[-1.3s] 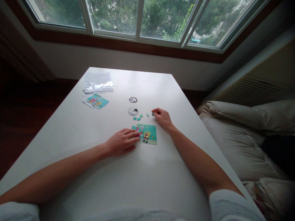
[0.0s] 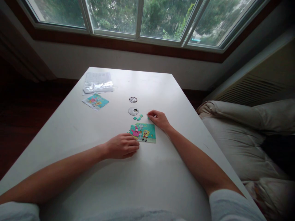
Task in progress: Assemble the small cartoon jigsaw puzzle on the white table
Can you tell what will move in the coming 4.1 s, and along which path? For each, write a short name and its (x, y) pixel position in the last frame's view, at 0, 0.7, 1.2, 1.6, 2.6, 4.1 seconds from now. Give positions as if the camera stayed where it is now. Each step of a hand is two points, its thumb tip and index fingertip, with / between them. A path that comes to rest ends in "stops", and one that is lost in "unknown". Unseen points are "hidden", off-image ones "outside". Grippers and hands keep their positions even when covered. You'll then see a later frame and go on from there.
left hand: (135, 151)/(139, 150) (134, 145)/(129, 146) (127, 129)/(127, 130) (129, 137)/(133, 133) (130, 134)/(134, 133) (131, 136)/(137, 135)
right hand: (149, 116)/(147, 115) (149, 116)/(148, 116) (152, 116)/(150, 116) (152, 116)/(150, 116) (144, 120)/(144, 120) (144, 119)/(144, 118)

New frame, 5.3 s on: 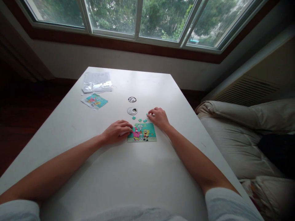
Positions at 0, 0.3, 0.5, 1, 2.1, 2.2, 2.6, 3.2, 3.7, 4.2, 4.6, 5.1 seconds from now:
small teal jigsaw piece: (140, 120) (140, 120) (140, 120) (140, 120) (140, 120) (140, 120) (140, 120) (140, 120) (141, 120) (134, 124) (138, 122) (136, 125)
small teal jigsaw piece: (147, 115) (146, 116) (147, 116) (140, 120) (135, 125) (134, 125) hidden hidden hidden hidden hidden hidden
left hand: (130, 133)/(133, 134) (129, 133)/(133, 134) (130, 133)/(133, 133) (129, 137)/(135, 134) (129, 136)/(136, 134) (129, 136)/(136, 134) (129, 137)/(136, 134) (131, 140)/(137, 132) (130, 133)/(134, 130) (128, 128)/(132, 127) (129, 131)/(135, 127) (130, 132)/(135, 127)
right hand: (148, 115)/(149, 114) (148, 117)/(147, 116) (148, 117)/(148, 116) (143, 120)/(140, 121) (137, 123)/(135, 124) (136, 123)/(135, 124) (140, 119)/(138, 120) (144, 118)/(141, 117) (142, 120)/(141, 119) (137, 124)/(135, 123) (139, 121)/(138, 122) (137, 127)/(137, 124)

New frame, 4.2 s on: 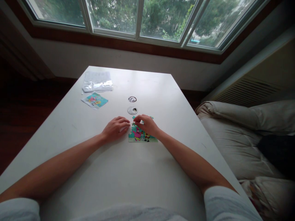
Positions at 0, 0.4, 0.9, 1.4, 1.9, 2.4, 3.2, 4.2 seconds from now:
small teal jigsaw piece: (144, 121) (144, 121) (144, 121) (144, 121) (144, 121) (143, 119) (136, 123) (134, 124)
right hand: (137, 123)/(134, 122) (139, 121)/(138, 121) (137, 127)/(137, 123) (138, 124)/(138, 122) (146, 120)/(145, 119) (146, 118)/(146, 119) (137, 122)/(139, 122) (140, 125)/(139, 125)

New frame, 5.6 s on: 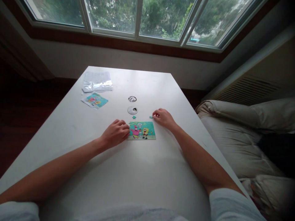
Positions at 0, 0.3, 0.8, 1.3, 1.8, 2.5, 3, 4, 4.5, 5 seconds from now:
small teal jigsaw piece: (134, 117) (134, 117) (134, 117) (134, 118) (125, 118) (124, 120) (125, 120) (126, 122) (126, 122) hidden
small teal jigsaw piece: (151, 117) (151, 117) (146, 117) (142, 118) hidden hidden hidden hidden hidden (142, 116)
left hand: (129, 133)/(129, 134) (128, 137)/(129, 135) (128, 129)/(130, 132) (130, 126)/(136, 119) (123, 119)/(126, 118) (122, 120)/(124, 120) (124, 121)/(125, 121) (124, 122)/(126, 122) (126, 123)/(127, 123) (127, 126)/(129, 125)
right hand: (154, 116)/(153, 116) (153, 117)/(152, 117) (148, 118)/(148, 118) (142, 119)/(141, 119) (140, 124)/(139, 123) (139, 127)/(138, 120) (137, 127)/(136, 119) (136, 128)/(135, 120) (138, 127)/(136, 119) (149, 116)/(146, 114)

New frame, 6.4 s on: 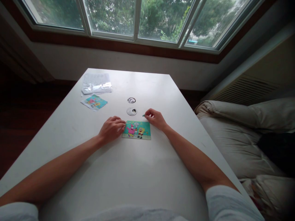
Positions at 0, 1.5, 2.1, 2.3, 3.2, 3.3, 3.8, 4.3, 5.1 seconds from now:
small teal jigsaw piece: (144, 115) (136, 124) (136, 125) (136, 125) (136, 125) (136, 125) hidden hidden hidden
left hand: (125, 126)/(127, 127) (128, 130)/(132, 130) (124, 126)/(127, 125) (123, 126)/(127, 125) (122, 129)/(128, 127) (122, 129)/(128, 127) (122, 130)/(129, 127) (121, 126)/(127, 122) (121, 126)/(128, 122)
right hand: (145, 116)/(146, 116) (138, 124)/(137, 125) (138, 126)/(137, 126) (138, 126)/(137, 126) (138, 127)/(136, 126) (138, 126)/(136, 126) (138, 126)/(136, 126) (135, 128)/(135, 126) (133, 130)/(131, 123)

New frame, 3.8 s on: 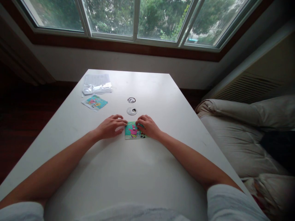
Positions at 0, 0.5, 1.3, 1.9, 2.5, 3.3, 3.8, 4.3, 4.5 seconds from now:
partly assembled cartoon jigsaw puzzle: (138, 130) (136, 126) (136, 125) (137, 125) (135, 123) stops
left hand: (122, 129)/(129, 127) (121, 125)/(127, 122) (121, 125)/(128, 121) (123, 125)/(127, 121) (124, 126)/(127, 120) (125, 128)/(126, 120) (125, 128)/(126, 119) (125, 128)/(127, 119) (127, 128)/(130, 122)
right hand: (138, 126)/(136, 125) (135, 128)/(134, 126) (133, 130)/(131, 123) (137, 127)/(134, 122) (140, 127)/(136, 122) (141, 128)/(140, 120) (138, 127)/(137, 121) (136, 128)/(136, 120) (135, 129)/(134, 121)

